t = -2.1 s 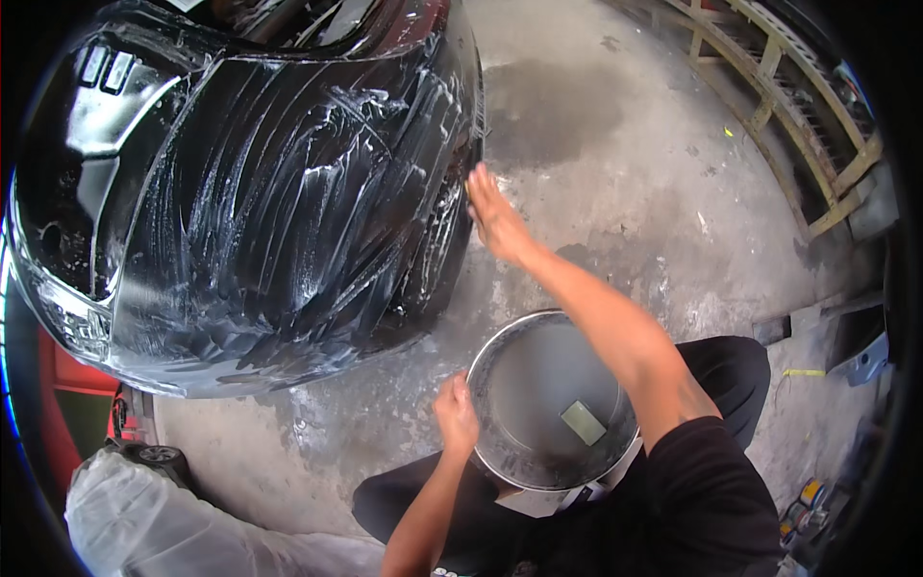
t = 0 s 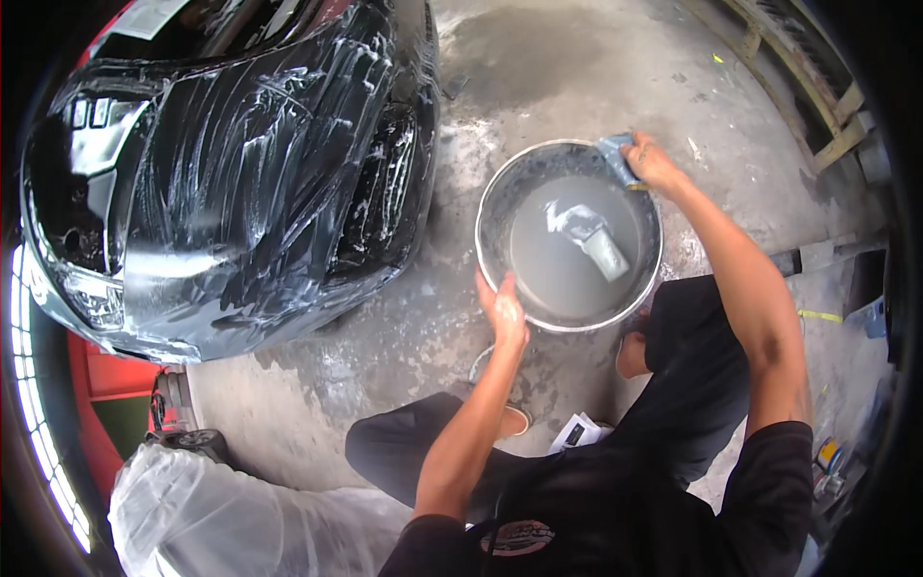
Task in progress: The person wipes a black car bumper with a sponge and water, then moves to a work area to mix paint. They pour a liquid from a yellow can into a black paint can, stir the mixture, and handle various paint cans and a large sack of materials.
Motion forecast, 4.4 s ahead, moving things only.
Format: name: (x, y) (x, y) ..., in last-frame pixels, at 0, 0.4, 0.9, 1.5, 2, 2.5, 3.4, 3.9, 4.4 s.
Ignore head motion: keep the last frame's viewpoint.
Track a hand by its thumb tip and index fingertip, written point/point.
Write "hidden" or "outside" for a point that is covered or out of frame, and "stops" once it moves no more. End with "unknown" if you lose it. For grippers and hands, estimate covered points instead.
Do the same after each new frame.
black water bucket with pale rim: (568, 237) (603, 175) stops
blue-grey sanding sponge: (620, 159) (657, 95) (509, 274) (632, 172) (580, 131) (521, 156) (417, 208) hidden hidden
left hand: (509, 274)/(485, 260) (524, 178)/(514, 176) (483, 265)/(490, 258) (341, 300)/(334, 274) (182, 229)/(166, 186) (192, 238)/(173, 195) (186, 249)/(163, 206) (186, 243)/(166, 200) (186, 240)/(167, 196)
right hand: (620, 147)/(628, 143) (661, 79)/(671, 69) (498, 250)/(486, 216) (574, 172)/(565, 155) (558, 146)/(558, 133) (406, 226)/(432, 200) (401, 221)/(424, 190) (408, 196)/(426, 169) (418, 172)/(437, 158)

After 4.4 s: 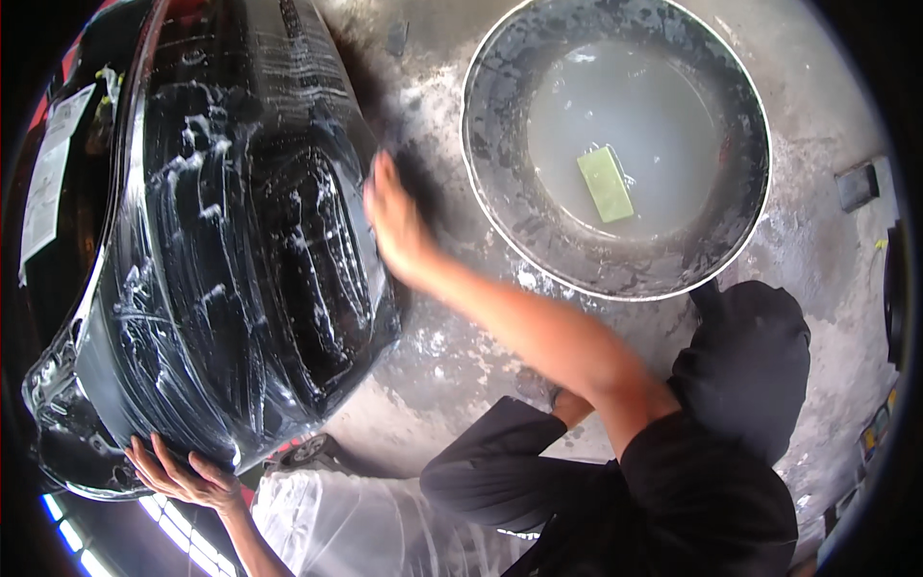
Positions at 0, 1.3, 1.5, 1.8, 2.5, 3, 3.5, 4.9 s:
right hand: (365, 214)/(385, 172) (362, 196)/(382, 156) (370, 258)/(389, 206) (365, 174)/(387, 136) (375, 290)/(375, 237) (391, 225)/(363, 185) (397, 254)/(376, 216) (416, 226)/(386, 189)

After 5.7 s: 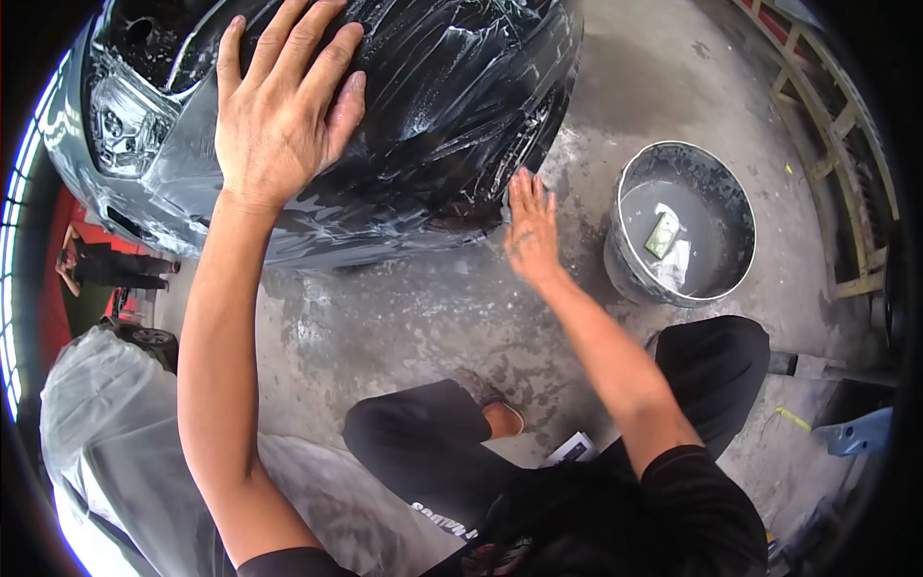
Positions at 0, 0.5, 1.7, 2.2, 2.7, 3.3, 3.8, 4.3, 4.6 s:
blue-grey sanding sponge: (509, 205) (508, 204) (538, 161) (601, 158) (672, 160) hidden hidden hidden hidden
left hand: (349, 77)/(357, 30) (342, 80)/(356, 33) (350, 77)/(356, 35) (385, 79)/(368, 39) (500, 367)/(503, 339) (520, 321)/(515, 304) (387, 416)/(391, 403) (267, 451)/(277, 446) (236, 392)/(246, 392)
right hand: (507, 231)/(510, 185) (513, 213)/(527, 174) (543, 157)/(552, 121) (530, 231)/(525, 197) (678, 167)/(672, 146) (688, 247)/(682, 237) (715, 169)/(667, 144) unknown

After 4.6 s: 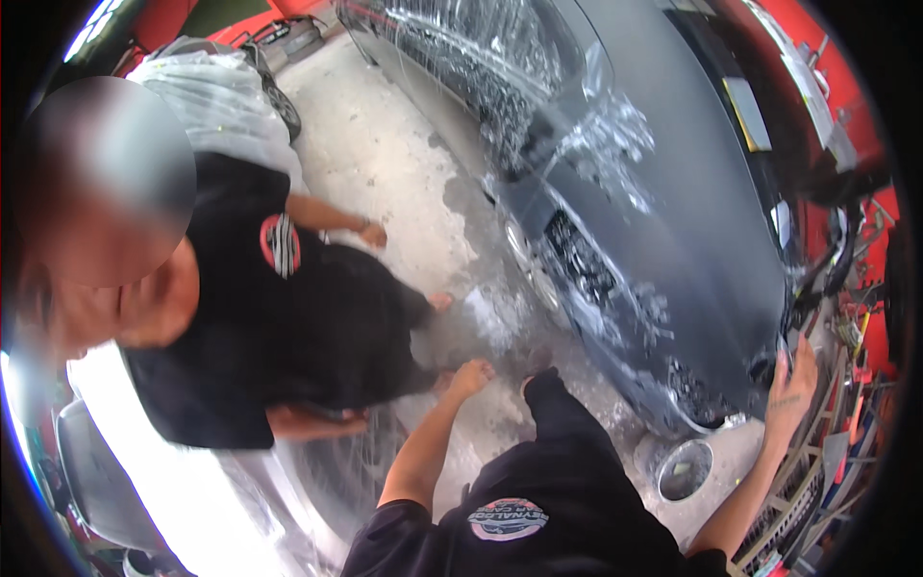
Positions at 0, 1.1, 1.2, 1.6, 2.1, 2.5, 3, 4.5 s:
left hand: (491, 372)/(488, 369) (329, 161)/(329, 166) (316, 147)/(316, 152) (308, 148)/(311, 153) (290, 96)/(291, 101) (285, 67)/(286, 71) (279, 52)/(280, 55) (200, 110)/(201, 113)
right hand: (784, 352)/(799, 333) (383, 84)/(385, 88) (378, 75)/(379, 79) (318, 45)/(317, 47) (356, 58)/(359, 60) (355, 41)/(354, 43) (310, 27)/(310, 29) (184, 103)/(185, 106)

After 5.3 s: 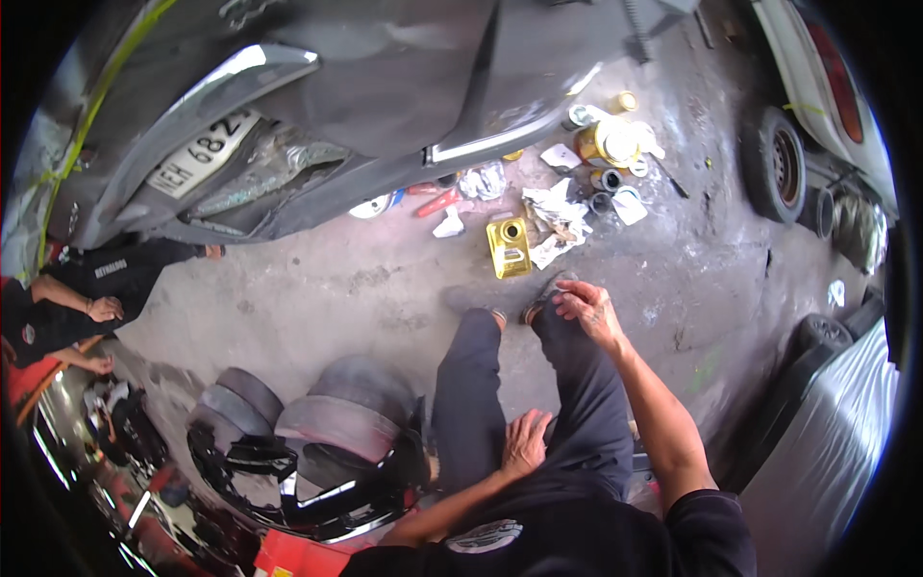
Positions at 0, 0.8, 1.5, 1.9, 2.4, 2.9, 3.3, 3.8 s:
round paint-stained metal lid: hidden (482, 142) (482, 155) (477, 148) (470, 148) (473, 144) (470, 152) (515, 155)
left hand: (539, 437)/(547, 414) (453, 151)/(450, 150) (446, 164)/(443, 154) (440, 154)/(443, 146) (438, 156)/(441, 145) (447, 154)/(448, 148) (444, 151)/(444, 148) (456, 162)/(446, 153)
right hand: (566, 301)/(558, 290) (508, 138)/(506, 131) (509, 150)/(505, 133) (500, 143)/(503, 128) (489, 152)/(489, 132) (472, 162)/(463, 148) (490, 164)/(482, 151) (527, 184)/(519, 167)

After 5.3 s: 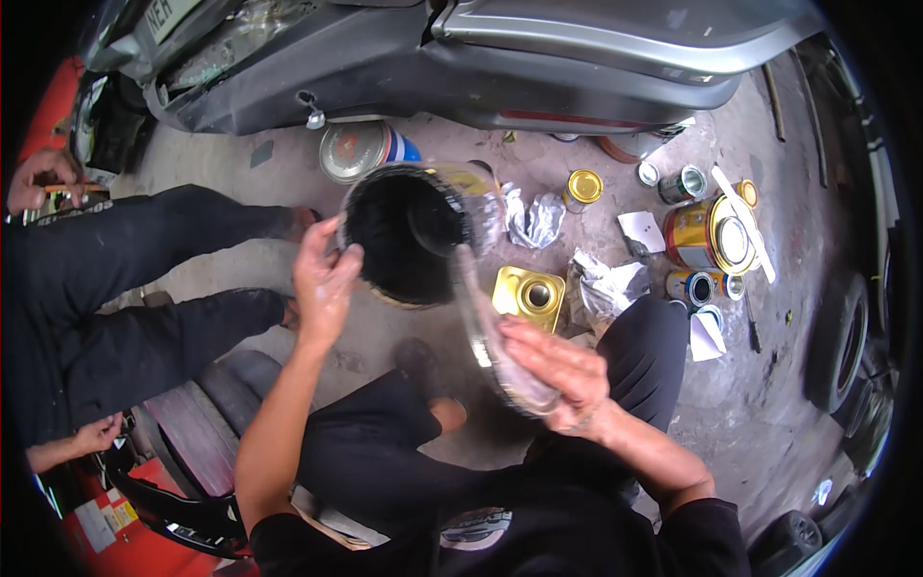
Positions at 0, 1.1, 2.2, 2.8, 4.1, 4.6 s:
large can of black paint: (415, 234) (357, 258) (355, 253) (366, 253) (355, 259) (352, 232)
round paint-stained metal lid: (498, 339) (393, 283) stops
small blue paint tin: hidden (476, 172) (363, 201) (354, 211) (333, 225) (349, 207)
left hand: (357, 249)/(347, 218) (324, 268)/(318, 250) (324, 261)/(318, 244) (333, 254)/(326, 237) (322, 270)/(317, 252) (320, 233)/(315, 217)
right hand: (545, 386)/(509, 340) (479, 193)/(473, 153) (377, 222)/(332, 221) (360, 225)/(329, 233) (336, 241)/(318, 231) (351, 227)/(328, 213)

